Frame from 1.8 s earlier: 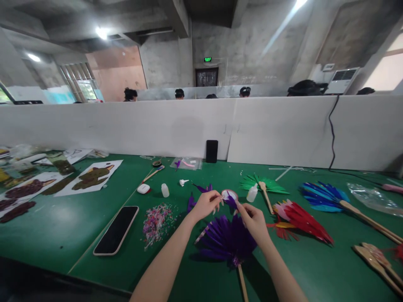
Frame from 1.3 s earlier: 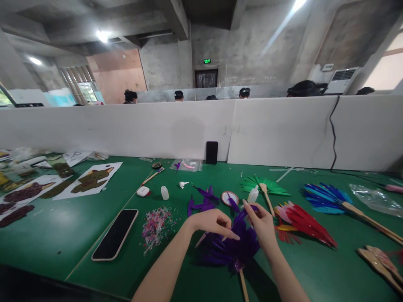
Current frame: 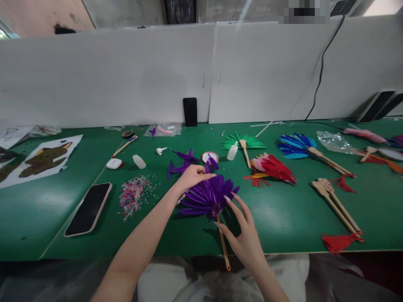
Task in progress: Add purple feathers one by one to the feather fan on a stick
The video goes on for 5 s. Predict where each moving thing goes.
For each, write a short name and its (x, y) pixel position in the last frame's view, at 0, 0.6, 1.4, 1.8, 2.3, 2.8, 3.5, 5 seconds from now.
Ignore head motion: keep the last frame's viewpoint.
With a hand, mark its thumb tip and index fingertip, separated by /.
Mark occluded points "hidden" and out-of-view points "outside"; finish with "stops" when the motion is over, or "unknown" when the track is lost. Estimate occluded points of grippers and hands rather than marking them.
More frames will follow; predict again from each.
single purple feather: (213, 163) (213, 163) (213, 163) (213, 163) (213, 163) (213, 163) (218, 156) (166, 251)
left hand: (218, 175)/(203, 180) (221, 180)/(208, 185) (214, 182)/(207, 181) (209, 169)/(205, 170) (213, 174)/(210, 176) (200, 163)/(201, 166) (216, 155)/(221, 155) (176, 253)/(177, 255)
right hand: (221, 221)/(226, 200) (214, 223)/(221, 197) (215, 224)/(218, 199) (215, 224)/(215, 201) (215, 224)/(214, 202) (215, 223)/(215, 201) (219, 225)/(224, 200) (185, 273)/(190, 282)

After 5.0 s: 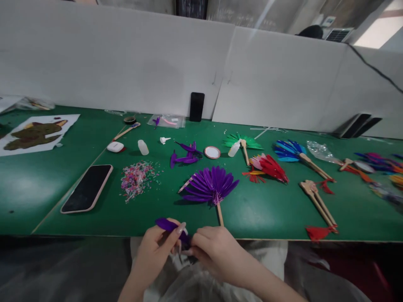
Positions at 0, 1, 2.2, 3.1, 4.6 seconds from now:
single purple feather: (173, 228) (202, 222) (192, 229) (194, 238) (163, 219)
left hand: (186, 228)/(184, 232) (209, 216)/(206, 222) (205, 232)/(203, 255) (208, 243)/(206, 262) (180, 219)/(175, 228)
right hand: (190, 248)/(194, 256) (229, 223)/(232, 243) (215, 257)/(223, 278) (229, 249)/(224, 271) (181, 236)/(190, 248)

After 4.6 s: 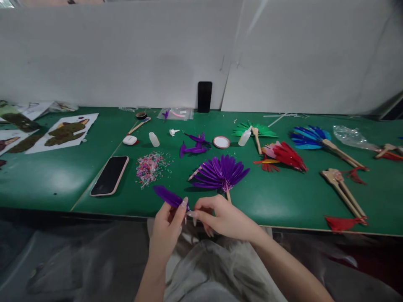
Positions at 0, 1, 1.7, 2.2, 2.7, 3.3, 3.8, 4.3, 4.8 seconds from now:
single purple feather: (173, 200) (204, 175) (200, 171) (195, 161) (259, 179) (247, 168) (245, 168) (244, 169) (239, 170)
left hand: (188, 200)/(184, 209) (209, 173)/(207, 181) (205, 170)/(203, 174) (194, 158)/(191, 168) (237, 168)/(236, 167) (207, 182)/(209, 182) (216, 192)/(221, 178) (222, 194)/(227, 177) (235, 205)/(237, 182)
right hand: (190, 215)/(198, 226) (233, 200)/(234, 175) (230, 196)/(230, 172) (257, 184)/(252, 181) (250, 182)/(248, 189) (238, 164)/(240, 176) (237, 165)/(238, 173) (240, 163)/(242, 168) (237, 162)/(242, 164)

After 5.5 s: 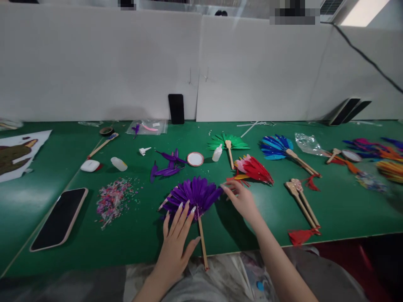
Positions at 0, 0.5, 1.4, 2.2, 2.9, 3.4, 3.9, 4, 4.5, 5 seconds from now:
left hand: (191, 233)/(194, 212) (189, 234)/(194, 214) (201, 236)/(205, 213) (209, 228)/(211, 205) (210, 226)/(208, 204) (209, 226)/(207, 204) (205, 224)/(204, 202) (194, 219)/(195, 199) (81, 225)/(44, 221) (78, 227)/(45, 219)
right hand: (223, 186)/(224, 185) (214, 188)/(218, 188) (214, 185)/(214, 184) (217, 183)/(215, 185) (219, 185)/(217, 187) (221, 187)/(218, 188) (226, 191)/(225, 186) (221, 203)/(219, 192) (204, 235)/(201, 212) (221, 197)/(227, 185)

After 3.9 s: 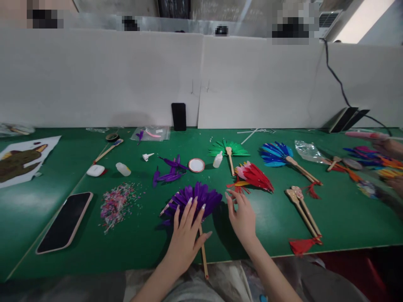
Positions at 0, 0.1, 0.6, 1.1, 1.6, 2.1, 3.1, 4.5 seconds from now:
single purple feather: (214, 201) (214, 201) (214, 201) (214, 201) (211, 208) stops
left hand: (205, 230)/(205, 208) (195, 225)/(196, 205) (87, 228)/(55, 223) (84, 230)/(55, 221) (221, 294)/(231, 264) (213, 285)/(222, 262) (166, 268)/(168, 243) (86, 227)/(62, 225)
right hand: (227, 198)/(226, 193) (222, 210)/(220, 198) (205, 242)/(202, 218) (221, 204)/(228, 191) (210, 199)/(213, 196) (212, 199)/(214, 198) stops

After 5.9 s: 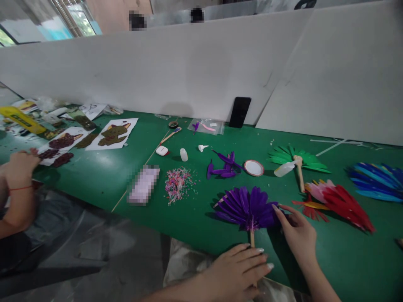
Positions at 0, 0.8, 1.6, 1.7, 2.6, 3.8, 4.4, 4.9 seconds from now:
single purple feather: (268, 216) (268, 216) (270, 217) (266, 215) (267, 215) (278, 214) stops
left hand: (265, 297)/(271, 269) (264, 296)/(271, 270) (265, 298)/(272, 272) (262, 294)/(271, 271) (254, 280)/(273, 268) (236, 183)/(236, 180) (259, 186)/(252, 186) (253, 183)/(249, 185)
right hand: (275, 208)/(277, 206) (274, 209)/(277, 208) (276, 209)/(277, 208) (276, 208)/(275, 206) (280, 206)/(276, 205) (253, 233)/(252, 209) (253, 239)/(247, 216) (253, 239)/(248, 215)

